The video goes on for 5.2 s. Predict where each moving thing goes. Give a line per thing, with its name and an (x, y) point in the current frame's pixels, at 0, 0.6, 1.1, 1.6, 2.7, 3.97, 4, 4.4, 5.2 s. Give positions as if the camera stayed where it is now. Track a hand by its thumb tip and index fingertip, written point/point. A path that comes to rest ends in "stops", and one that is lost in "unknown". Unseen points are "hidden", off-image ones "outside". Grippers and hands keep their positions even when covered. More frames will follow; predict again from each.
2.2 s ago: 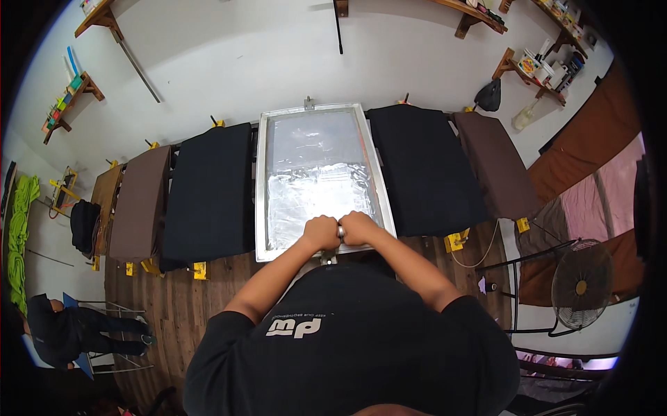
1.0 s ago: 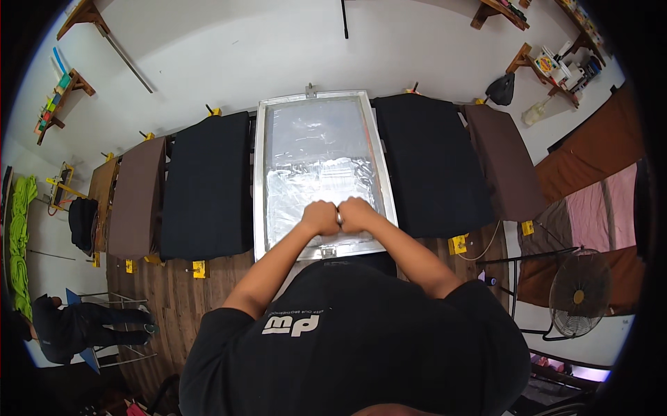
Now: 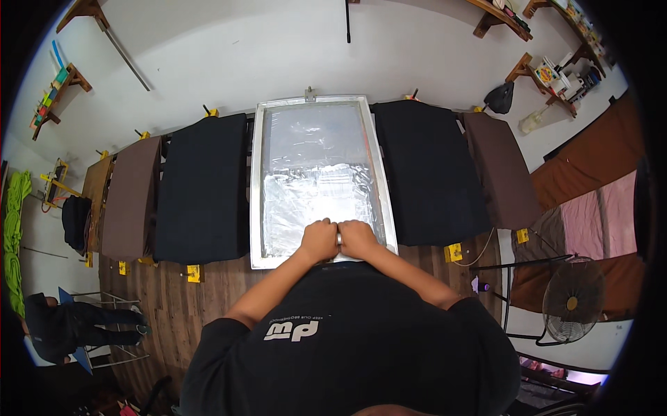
metal-handled squeegee: (339, 239) (338, 209) (340, 230) (341, 244) (336, 215) (339, 223) (339, 219) (341, 241) (339, 234)
left hand: (338, 241)/(332, 232) (333, 217)/(326, 213) (334, 238)/(328, 234) (337, 247)/(331, 240) (332, 224)/(328, 216) (333, 229)/(330, 226) (333, 227)/(329, 223) (336, 246)/(330, 241) (332, 241)/(328, 237)
right hand: (342, 240)/(343, 232) (344, 216)/(344, 212) (347, 238)/(347, 233) (345, 248)/(346, 241) (343, 223)/(342, 217) (348, 229)/(347, 224) (346, 226)/(345, 221) (347, 244)/(347, 237) (346, 241)/(347, 236)

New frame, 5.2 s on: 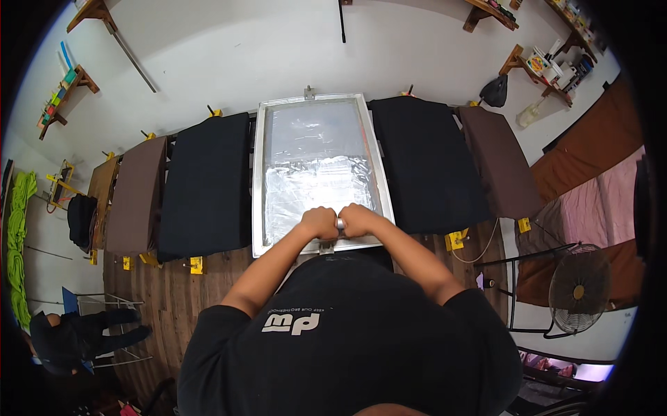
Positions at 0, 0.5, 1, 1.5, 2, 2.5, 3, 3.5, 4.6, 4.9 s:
metal-handled squeegee: (340, 224) (339, 234) (338, 206) (338, 205) (341, 215) (340, 221) (338, 205) (341, 224) (338, 226) (340, 218)
left hand: (333, 230)/(329, 228) (338, 237)/(332, 231) (331, 214)/(327, 210) (332, 213)/(329, 209) (333, 222)/(330, 220) (334, 228)/(329, 224) (332, 212)/(331, 207) (333, 232)/(331, 229) (336, 228)/(331, 219) (331, 224)/(329, 222)
right hand: (347, 231)/(347, 226) (345, 237)/(347, 231) (345, 214)/(345, 209) (345, 212)/(343, 209) (349, 221)/(348, 218) (346, 228)/(348, 224) (346, 211)/(344, 206) (350, 230)/(349, 225) (344, 227)/(343, 220) (348, 223)/(348, 220)

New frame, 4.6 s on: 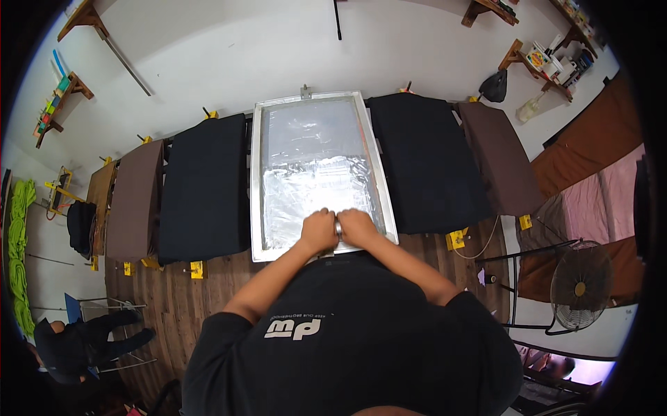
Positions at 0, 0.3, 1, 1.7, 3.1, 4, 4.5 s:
metal-handled squeegee: (338, 228) (340, 220) (339, 216) (335, 196) (342, 242) stops
left hand: (336, 229)/(331, 220) (331, 226)/(328, 223) (330, 222)/(329, 219) (330, 203)/(327, 198) (273, 230)/(259, 229) (247, 234)/(249, 261) (256, 238)/(257, 262)
right hand: (344, 228)/(343, 221) (348, 224)/(347, 221) (348, 221)/(346, 217) (342, 201)/(340, 197) (376, 236)/(382, 221) (403, 222)/(402, 237) (398, 226)/(400, 239)

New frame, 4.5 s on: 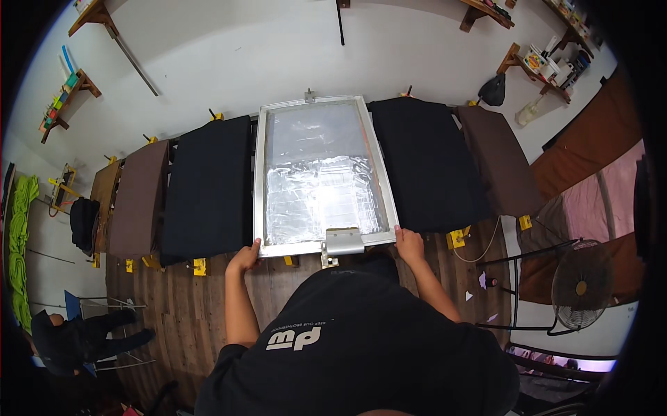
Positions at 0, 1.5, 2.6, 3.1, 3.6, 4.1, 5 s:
metal-handled squeegee: (344, 240) (340, 225) (338, 207) (336, 200) (340, 228) (339, 224) (341, 233)
left hand: (259, 238)/(259, 262) (339, 229)/(334, 218) (336, 214)/(330, 209) (333, 209)/(327, 205) (335, 235)/(329, 231) (339, 228)/(331, 221) (334, 239)/(331, 235)
right hand: (398, 225)/(400, 239) (343, 223)/(343, 217) (343, 214)/(344, 208) (343, 207)/(343, 202) (347, 233)/(347, 228) (340, 228)/(341, 219) (346, 239)/(347, 232)

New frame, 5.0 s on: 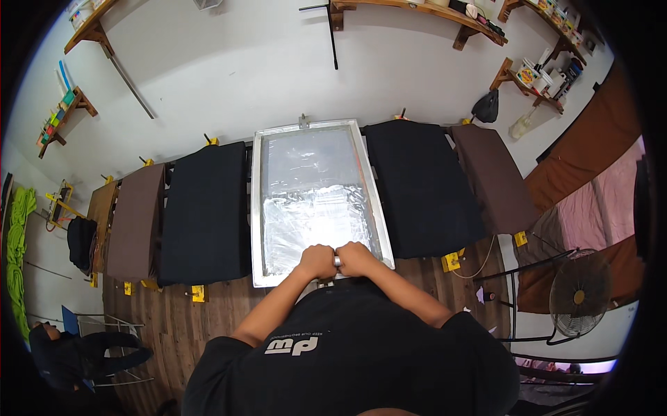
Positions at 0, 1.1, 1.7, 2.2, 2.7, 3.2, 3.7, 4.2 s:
metal-handled squeegee: (338, 261) (334, 236) (341, 264) (337, 261) (335, 234) (338, 241) (339, 254) (336, 250)
left hand: (332, 267)/(328, 262) (331, 239)/(328, 235) (335, 269)/(331, 265) (334, 263)/(330, 256) (328, 240)/(324, 236) (330, 249)/(326, 246) (331, 260)/(329, 256) (331, 255)/(325, 250)
right hand: (343, 266)/(344, 259) (339, 239)/(339, 234) (346, 266)/(346, 262) (341, 262)/(341, 256) (340, 237)/(340, 233) (343, 247)/(343, 242) (346, 258)/(343, 252) (343, 254)/(343, 249)

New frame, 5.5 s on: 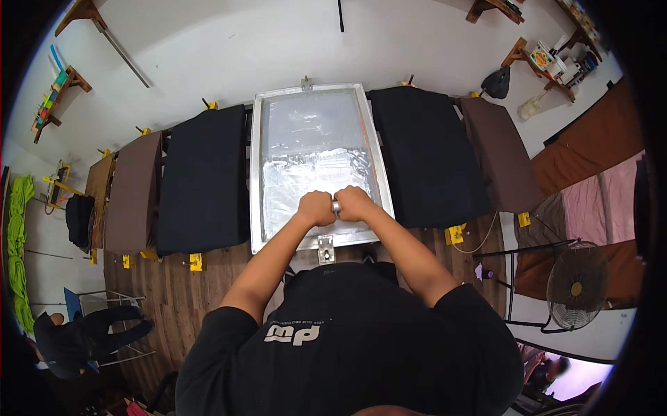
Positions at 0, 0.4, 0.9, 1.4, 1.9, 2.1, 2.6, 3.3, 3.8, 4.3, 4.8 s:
metal-handled squeegee: (336, 207) (338, 208) (340, 227) (335, 199) (340, 226) (339, 227) (337, 209) (335, 202) (343, 214) (341, 218) (336, 197)
left hand: (329, 212)/(326, 209) (330, 216)/(327, 214) (333, 233)/(329, 228) (327, 207)/(324, 203) (332, 232)/(328, 228) (332, 233)/(328, 228) (334, 212)/(330, 205) (328, 207)/(326, 201) (336, 219)/(333, 214) (336, 220)/(333, 213) (331, 203)/(328, 198)
right hand: (343, 212)/(343, 206) (347, 214)/(345, 210) (347, 231)/(347, 225) (342, 205)/(341, 201) (345, 231)/(344, 224) (345, 231)/(344, 225) (342, 212)/(342, 206) (341, 206)/(339, 201) (351, 217)/(349, 212) (347, 220)/(347, 214) (343, 201)/(342, 198)

